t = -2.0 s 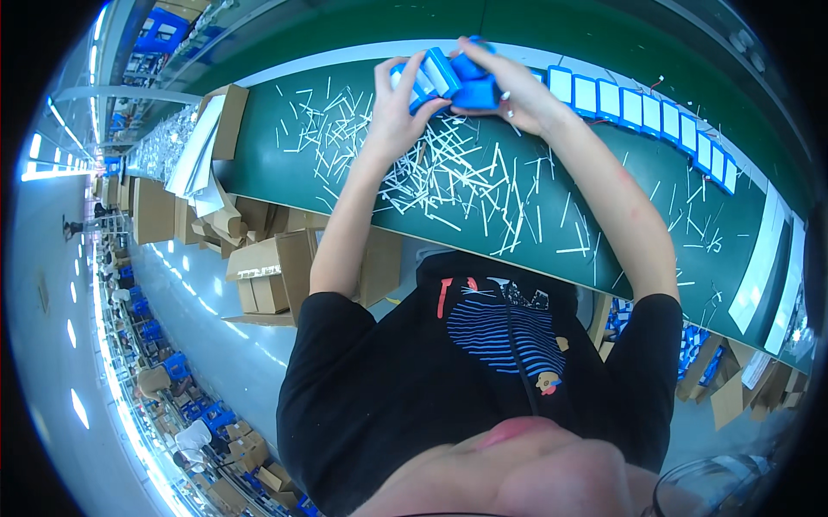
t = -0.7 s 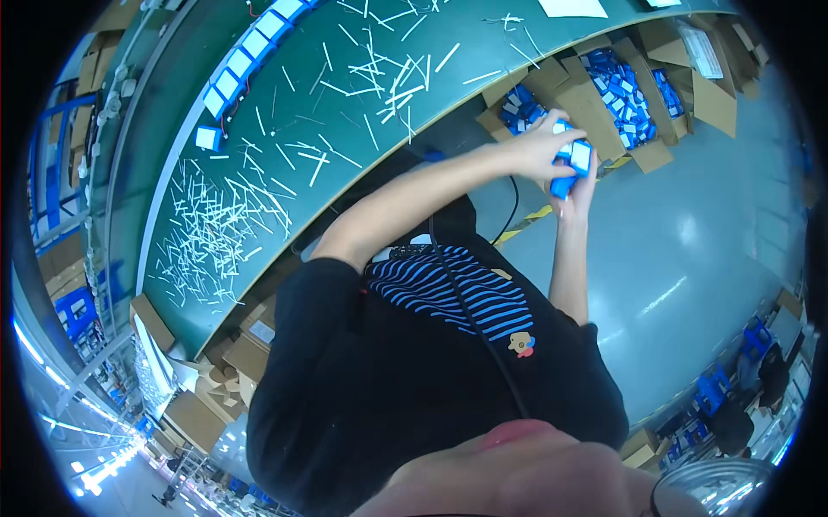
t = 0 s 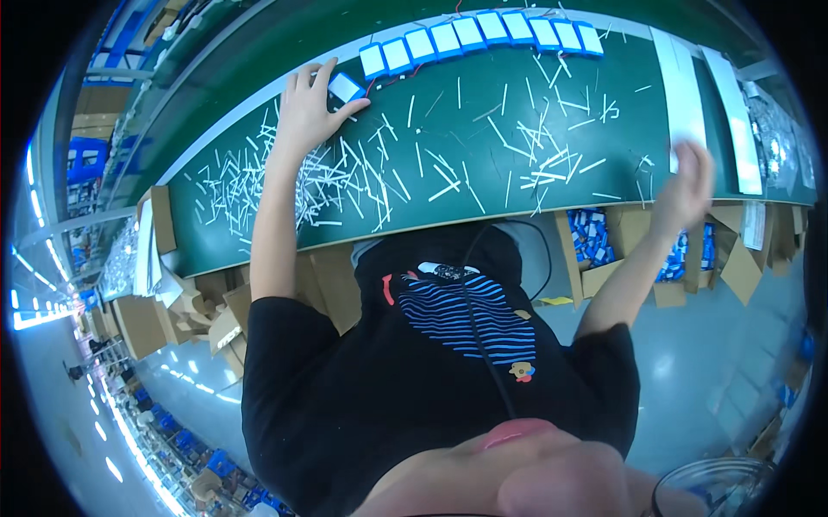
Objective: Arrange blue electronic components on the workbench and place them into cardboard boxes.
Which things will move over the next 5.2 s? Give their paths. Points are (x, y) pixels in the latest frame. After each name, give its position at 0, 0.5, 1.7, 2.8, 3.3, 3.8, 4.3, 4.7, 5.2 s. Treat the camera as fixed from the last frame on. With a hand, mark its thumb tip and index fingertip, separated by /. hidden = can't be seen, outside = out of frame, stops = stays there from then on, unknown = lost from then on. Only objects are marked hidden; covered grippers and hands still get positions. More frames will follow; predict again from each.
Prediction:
bunch of blue battery packs with white pads: (479, 31) (463, 38) (431, 46) (475, 36) (472, 33) (460, 31) stops
blue battery pack with white pad: (345, 88) (372, 61) hidden hidden hidden hidden hidden hidden hidden
left hand: (353, 88)/(342, 58) (407, 78)/(388, 37) (403, 77)/(362, 53) (474, 61)/(449, 18) (465, 61)/(451, 20) (461, 61)/(457, 22) (462, 54)/(447, 15) stops
right hand: (674, 153)/(675, 135) (546, 57)/(549, 18) (486, 51)/(478, 8) (499, 51)/(484, 10) (496, 52)/(482, 5) (478, 44)/outside (480, 56)/(460, 12) (478, 64)/(457, 22) (469, 58)/(461, 15)

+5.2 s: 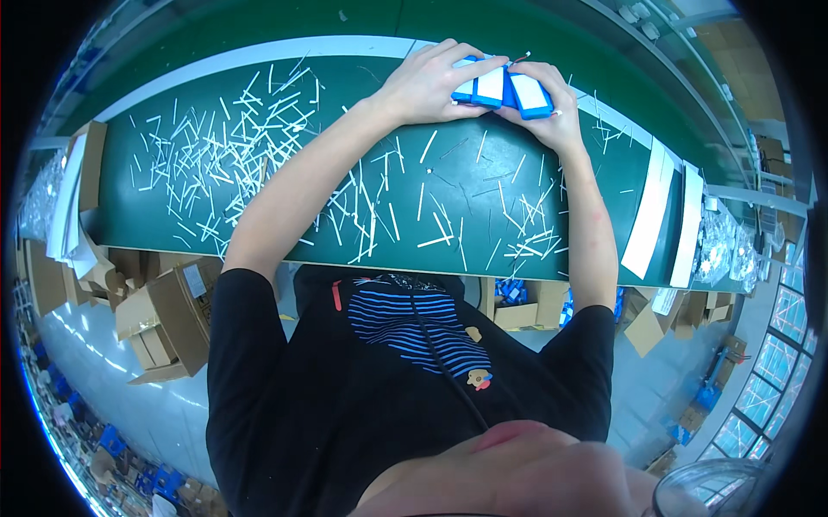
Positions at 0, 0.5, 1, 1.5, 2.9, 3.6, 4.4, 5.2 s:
bunch of blue battery packs with white pads: (503, 88) (587, 107) (547, 336) (526, 283) hidden hidden hidden hidden
large open cardboard carton: (166, 321) (166, 321) hidden hidden (190, 303) (187, 313) (182, 304) (186, 311)
left hand: (484, 99)/(500, 54) (588, 103)/(572, 58) (548, 341)/(561, 307) (541, 262)/(534, 262) (161, 352)/(162, 357) (166, 332)/(155, 337) (160, 312)/(141, 313) (160, 298)/(137, 293)
right hand: (495, 109)/(512, 66) (615, 104)/(604, 87) (554, 346)/(553, 329) (528, 296)/(514, 285) (355, 207)/(358, 218) (297, 207)/(301, 227) (230, 187)/(243, 227) (240, 313)/(235, 324)

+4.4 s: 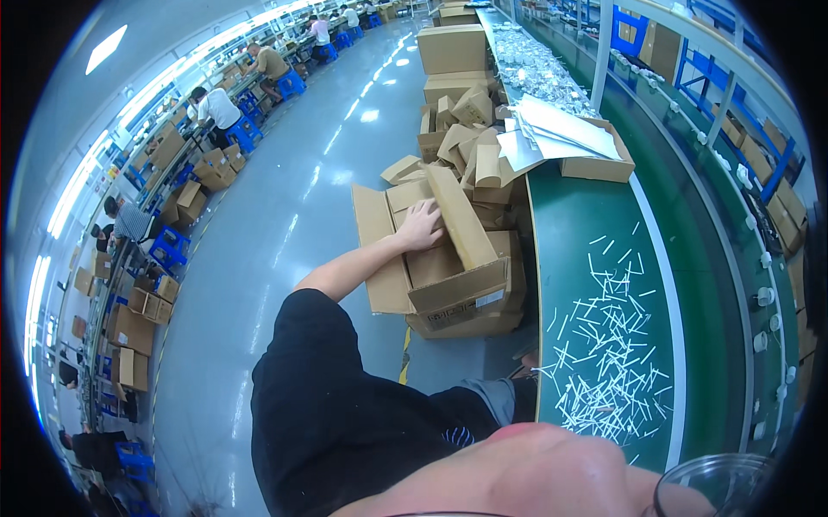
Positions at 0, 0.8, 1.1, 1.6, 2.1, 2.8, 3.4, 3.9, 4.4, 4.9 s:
small plain cardboard box: (432, 258) (432, 258) (432, 258) (432, 258) (432, 258) (435, 236) (440, 243) (440, 251) (447, 255) (445, 261)
left hand: (440, 227)/(440, 202) (454, 231)/(463, 204) (452, 230)/(457, 204) (433, 217)/(424, 199) (414, 191)/(399, 183) (430, 207)/(411, 215) (447, 220)/(433, 222) (454, 244)/(441, 243) (452, 228)/(433, 239) (446, 232)/(438, 246)
right hand: (573, 346)/(540, 363) (523, 429)/(507, 416) (487, 290)/(489, 276) (489, 241)/(497, 250) (485, 241)/(492, 252) (487, 242)/(500, 254) (486, 238)/(499, 249) stops

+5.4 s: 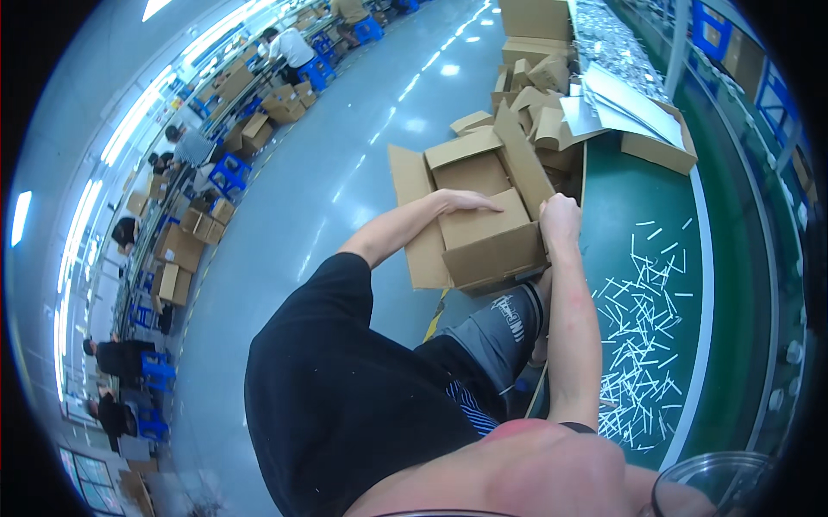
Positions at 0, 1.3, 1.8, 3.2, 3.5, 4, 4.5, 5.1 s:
large open cardboard carton: (481, 217) (485, 216) (491, 212) (500, 219) stops
small plain cardboard box: (481, 220) (485, 212) (386, 155) (609, 454) (594, 513) outside (630, 460) (661, 372)
pile of blue battery packs: hidden hidden hidden hidden hidden hidden (568, 487) (608, 440)
left hand: (501, 205)/(497, 211) (488, 221)/(480, 190) (350, 183)/(358, 168) (649, 359)/(650, 371) (651, 459)/(648, 459) outside/(681, 485) (661, 362)/(667, 373) (616, 287)/(628, 283)
right hand: (545, 206)/(552, 212) (549, 203)/(558, 212) (547, 202)/(557, 214) outside/(628, 496) outside outside outside (610, 372)/(663, 352)

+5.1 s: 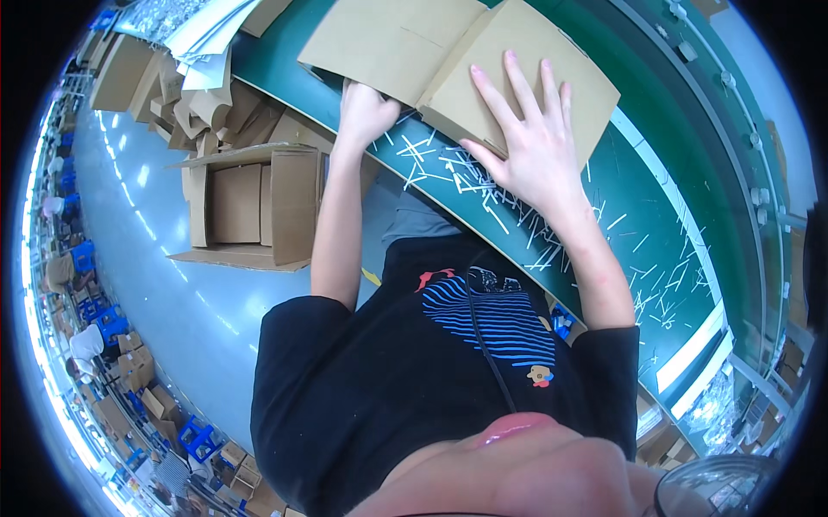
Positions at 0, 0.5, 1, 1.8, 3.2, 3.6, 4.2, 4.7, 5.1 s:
small plain cardboard box: (498, 78) (639, 108) (659, 147) (441, 125) (123, 56) (143, 79) hidden hidden hidden
pile of blue battery packs: (541, 160) (506, 112) stops
blue battery pack: hidden hidden hidden hidden outside outside outside outside (605, 218)
left hand: (384, 90)/(387, 76) (423, 102)/(420, 70) (509, 211)/(519, 155) (397, 235)/(413, 145) (98, 71)/(111, 58) (143, 103)/(152, 103) (191, 64)/(197, 53) outside (583, 215)/(640, 196)
right hand: (469, 134)/(475, 70) (710, 180)/(705, 165) (710, 221)/(712, 215) (555, 253)/(578, 175) (618, 215)/(632, 196) (612, 211)/(620, 194) (592, 205)/(593, 191) (602, 197)/(604, 188) (612, 219)/(619, 181)

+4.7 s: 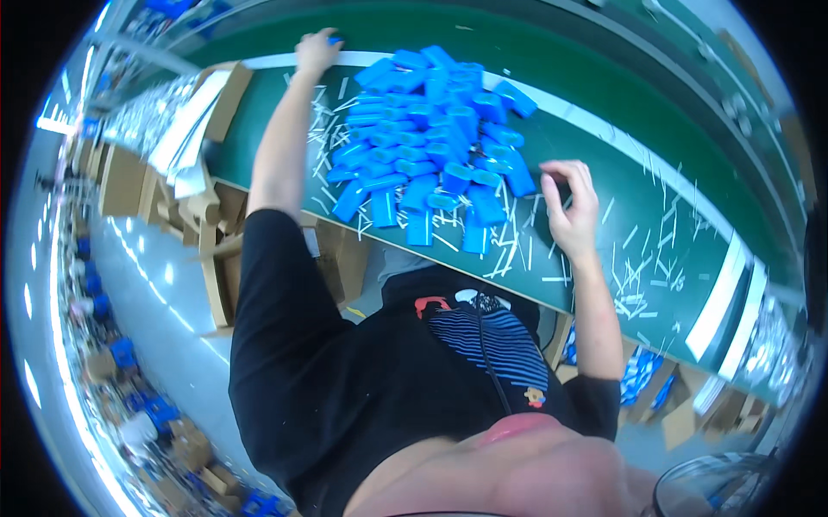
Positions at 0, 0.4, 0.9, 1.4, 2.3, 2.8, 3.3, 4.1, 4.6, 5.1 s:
blue battery pack: (334, 40) (530, 199) (601, 203) (598, 197) (594, 216) (570, 243) (563, 250) (599, 249) (591, 257) (591, 257)
blue battery pack: hidden hidden (481, 230) (547, 235) (554, 231) (551, 240) (573, 249) stops
blue battery pack: hidden hidden hidden (476, 222) (507, 245) (509, 229) (541, 243) stops
blue battery pack: hidden hidden hidden (502, 185) (502, 185) (502, 185) (502, 185) (526, 252) (526, 238) (526, 238)
blue battery pack: hidden hidden hidden (482, 196) (482, 196) (482, 196) (478, 191) (500, 231) stops
blue battery pack: hidden hidden (521, 172) (521, 172) (521, 172) (521, 172) (521, 172) (521, 172) (521, 172) (572, 194)
left hand: (348, 41)/(340, 29) (514, 204)/(556, 160) (478, 228)/(486, 204) (537, 257)/(533, 224) (504, 274)/(509, 245) (501, 246)/(507, 216) (494, 231)/(500, 208) (531, 271)/(541, 223) (536, 241)/(544, 197) (495, 176)/(496, 144)
right hand: (548, 181)/(547, 172) (551, 198)/(546, 158) (602, 194)/(597, 176) (556, 247)/(553, 219) (582, 236)/(584, 190) (542, 267)/(545, 217) (531, 223)/(529, 190) (609, 263)/(610, 229) (594, 225)/(589, 198) (573, 207)/(564, 175)

